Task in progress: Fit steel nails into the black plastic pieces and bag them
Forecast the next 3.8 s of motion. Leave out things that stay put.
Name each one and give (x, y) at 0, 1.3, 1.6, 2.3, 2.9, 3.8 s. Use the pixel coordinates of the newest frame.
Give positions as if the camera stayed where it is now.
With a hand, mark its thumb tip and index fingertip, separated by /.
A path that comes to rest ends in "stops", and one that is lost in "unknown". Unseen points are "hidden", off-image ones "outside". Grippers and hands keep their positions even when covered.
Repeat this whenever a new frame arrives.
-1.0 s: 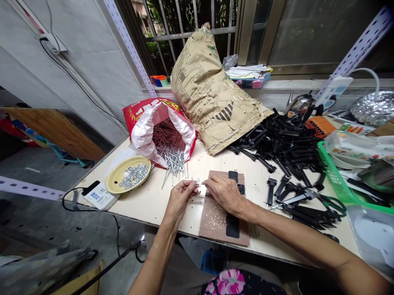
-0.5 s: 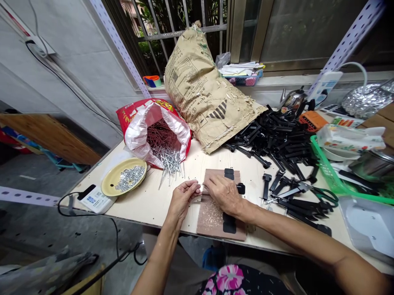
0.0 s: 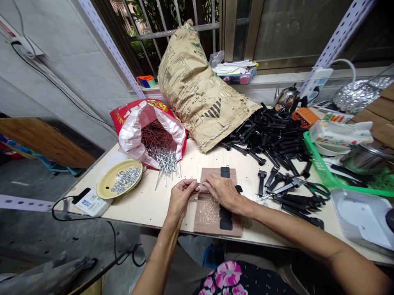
small bunch of steel nails: (199, 186) hidden hidden (239, 180) hidden hidden
left hand: (198, 183)/(196, 182) (213, 197)/(212, 182) (213, 197)/(212, 182) (213, 196)/(211, 181) (213, 197)/(212, 182) (275, 195)/(262, 180)

